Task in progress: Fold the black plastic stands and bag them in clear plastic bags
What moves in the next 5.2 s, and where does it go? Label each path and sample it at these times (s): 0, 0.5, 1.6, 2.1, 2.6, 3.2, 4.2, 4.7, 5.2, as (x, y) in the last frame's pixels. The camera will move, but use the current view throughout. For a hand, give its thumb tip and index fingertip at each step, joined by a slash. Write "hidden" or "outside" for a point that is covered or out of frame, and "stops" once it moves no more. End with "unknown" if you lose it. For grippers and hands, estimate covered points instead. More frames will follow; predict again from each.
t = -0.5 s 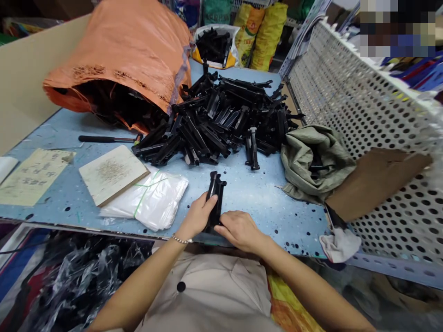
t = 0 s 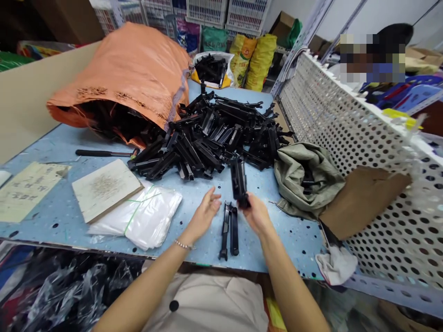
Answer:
black plastic stand: (239, 183) (216, 211) (214, 245) stops
black plastic stand: hidden hidden (237, 204) (209, 223) (200, 220) (193, 220) (194, 232) (195, 243) (195, 243)
black plastic stand: hidden hidden hidden hidden hidden hidden (211, 225) (204, 221) (216, 210)
left hand: (219, 199)/(220, 191) (226, 201)/(222, 200) (225, 204)/(227, 191) (218, 204)/(220, 198) (207, 195)/(212, 208) (196, 207)/(198, 200) (210, 202)/(219, 201) (208, 204)/(211, 196) (214, 242)/(215, 204)
right hand: (247, 191)/(238, 199) (230, 187)/(228, 198) (247, 202)/(235, 213) (226, 186)/(225, 199) (218, 200)/(223, 201) (217, 185)/(211, 183) (220, 196)/(222, 198) (216, 204)/(216, 201) (229, 192)/(228, 204)

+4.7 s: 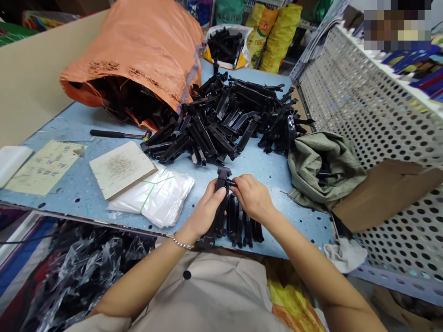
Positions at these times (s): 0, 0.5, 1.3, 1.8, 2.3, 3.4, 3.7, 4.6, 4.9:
black plastic stand: (219, 205) (233, 195) (228, 188) (213, 198) (194, 208) (206, 207) stops
black plastic stand: hidden hidden hidden hidden hidden (242, 179) (225, 198) (207, 201) (186, 250)
left hand: (226, 188)/(227, 181) (231, 225)/(231, 189) (208, 169)/(228, 188) (223, 175)/(224, 163) (203, 181)/(205, 180) (226, 176)/(239, 165) (236, 184)/(232, 173) (212, 185)/(211, 189) (196, 215)/(203, 260)
right hand: (232, 189)/(231, 186) (250, 177)/(246, 190) (238, 192)/(236, 209) (228, 197)/(225, 199) (227, 179)/(225, 177) (249, 187)/(234, 198) (238, 198)/(231, 198) (215, 222)/(213, 227) (218, 234)/(200, 221)

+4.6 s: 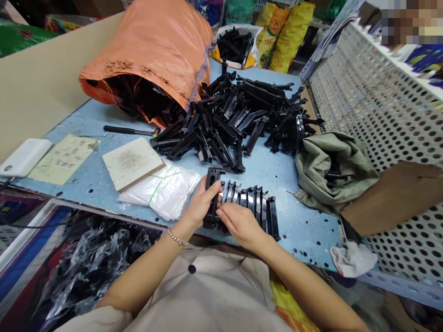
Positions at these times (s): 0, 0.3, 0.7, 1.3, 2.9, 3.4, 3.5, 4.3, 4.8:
black plastic stand: (229, 194) (229, 194) (229, 194) (229, 194) (229, 194) (229, 194) (222, 211) (211, 192) (170, 177)
black plastic stand: (213, 196) (191, 242) (215, 179) (178, 172) (180, 200) (101, 246) hidden hidden hidden
clear plastic bag: hidden hidden (173, 189) (163, 195) (170, 192) (101, 244) hidden hidden hidden
clear plastic bag: hidden hidden hidden hidden hidden hidden hidden (173, 188) (164, 199)
left hand: (218, 181)/(217, 185) (201, 209)/(207, 252) (179, 192)/(178, 194) (158, 182)/(156, 184) (163, 212)/(178, 188) (106, 274)/(120, 260) (89, 287)/(97, 282) (179, 194)/(180, 197) (165, 189)/(163, 190)
right hand: (220, 216)/(218, 222) (222, 229)/(205, 215) (219, 198)/(217, 194) (179, 180)/(175, 183) (195, 200)/(190, 212) (206, 210)/(191, 207) (225, 194)/(210, 191) (223, 204)/(217, 189) (179, 188)/(174, 189)

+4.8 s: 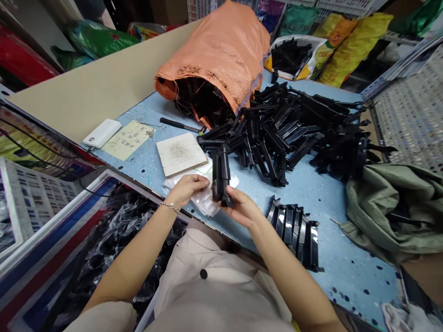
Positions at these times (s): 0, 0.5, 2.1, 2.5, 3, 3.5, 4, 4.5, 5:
black plastic stand: (277, 219) (277, 219) (272, 222) (256, 219) (258, 206) (229, 180) (227, 181) (227, 206) (210, 204)
clear plastic bag: hidden hidden hidden hidden (213, 189) (206, 191) (207, 189) (218, 188) (211, 200)
left hand: (211, 185)/(207, 185) (201, 184)/(205, 185) (82, 279)/(66, 295) (178, 216)/(173, 225) (212, 185)/(206, 187) (200, 180)/(195, 178) (193, 184)/(205, 180) (208, 203)/(226, 186) (209, 230)/(219, 214)
right hand: (226, 187)/(219, 187) (225, 185)/(222, 188) (275, 229)/(281, 215) (257, 227)/(263, 211) (259, 217)/(253, 209) (227, 188)/(225, 186) (224, 190)/(227, 192) (230, 212)/(226, 212) (216, 225)/(216, 228)

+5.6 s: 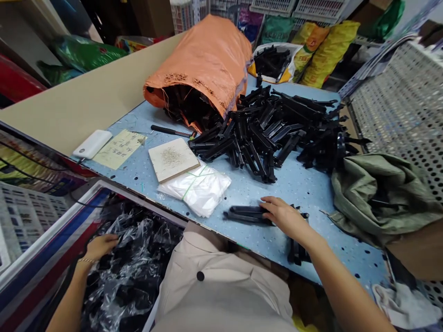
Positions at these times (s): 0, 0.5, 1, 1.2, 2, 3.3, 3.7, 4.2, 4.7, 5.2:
black plastic stand: (300, 247) (300, 247) (300, 247) (300, 247) (300, 247) (303, 230) (284, 221) (227, 182) (211, 177) (206, 195)
black plastic stand: (249, 215) (256, 203) (220, 174) (210, 177) (222, 175) hidden hidden hidden hidden hidden
right hand: (267, 213)/(258, 207) (259, 217)/(259, 208) (227, 189)/(220, 188) (223, 196)/(216, 193) (231, 190)/(226, 191) (290, 241)/(308, 231) (283, 237)/(283, 230) (237, 199)/(227, 195) (225, 190)/(223, 194) (224, 204)/(211, 212)

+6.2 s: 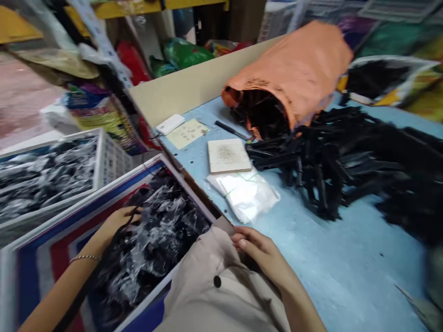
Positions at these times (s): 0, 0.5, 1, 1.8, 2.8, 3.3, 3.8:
black plastic stand: hidden (342, 201) (324, 247) (295, 226) (313, 257) stops
black plastic stand: hidden hidden (330, 194) (330, 194) (313, 229) (292, 229) (297, 246)
black plastic stand: hidden hidden (381, 193) (381, 193) (381, 193) (381, 193) (346, 219)
right hand: (239, 243)/(232, 231) (339, 209)/(339, 210) (308, 261)/(293, 263) (293, 252)/(289, 256) (337, 214)/(318, 222) (328, 213)/(320, 212) (344, 239)/(329, 231)

